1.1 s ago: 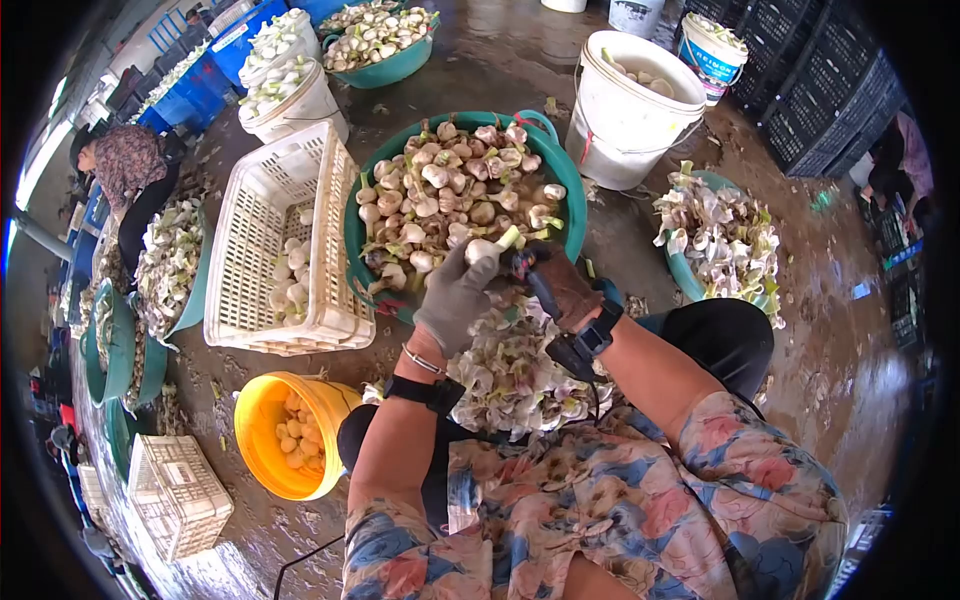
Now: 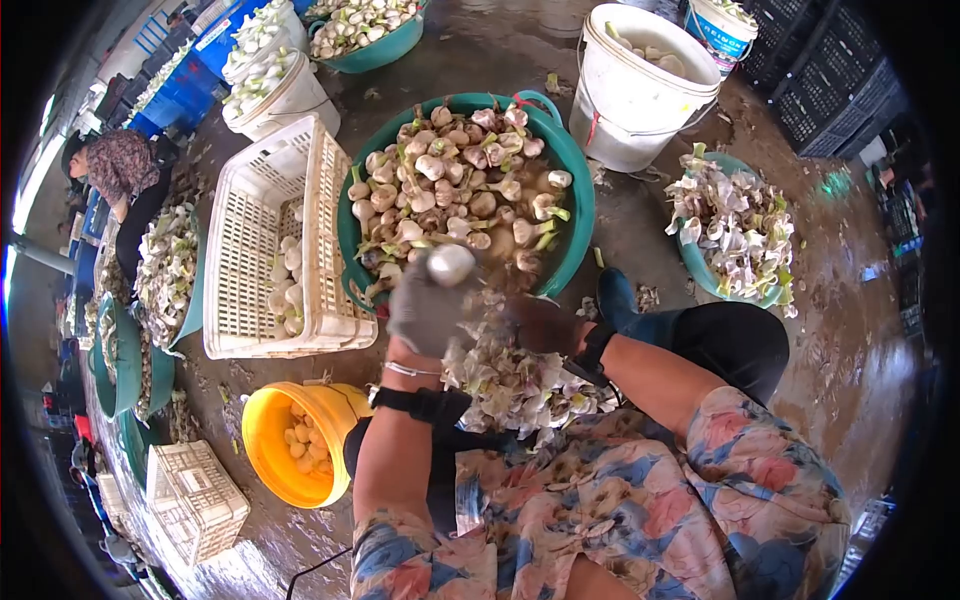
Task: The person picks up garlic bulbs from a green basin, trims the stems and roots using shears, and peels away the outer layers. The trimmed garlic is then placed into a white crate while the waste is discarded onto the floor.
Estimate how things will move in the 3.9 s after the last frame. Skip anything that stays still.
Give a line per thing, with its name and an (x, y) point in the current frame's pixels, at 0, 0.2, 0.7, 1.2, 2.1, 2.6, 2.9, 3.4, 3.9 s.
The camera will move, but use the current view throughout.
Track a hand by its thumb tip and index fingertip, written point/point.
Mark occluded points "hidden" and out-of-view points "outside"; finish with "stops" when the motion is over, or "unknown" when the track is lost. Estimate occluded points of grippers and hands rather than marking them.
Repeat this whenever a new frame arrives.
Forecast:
white garlic bulb: (450, 264) (288, 238) hidden hidden hidden hidden hidden hidden hidden
garlic bulb with green stem: (523, 231) (523, 231) (519, 241) (480, 251) (471, 259) (477, 268) (466, 269) stops
small dark shears: (516, 269) (515, 268) (514, 258) (512, 244) (513, 259) (514, 266) stops
left hand: (418, 247)/(451, 241) (291, 264)/(324, 241) (425, 238)/(439, 232) (497, 279)/(472, 234) (464, 261)/(484, 258) (467, 256)/(467, 248) (459, 251)/(461, 240) (465, 253)/(478, 245) (451, 252)/(462, 241)
right hand: (506, 337)/(499, 326) (518, 267)/(523, 255) (533, 250)/(536, 240) (512, 241)/(504, 238) (507, 257)/(495, 252) (503, 261)/(493, 259) (506, 256)/(493, 256) (495, 358)/(484, 334) (499, 273)/(492, 274)

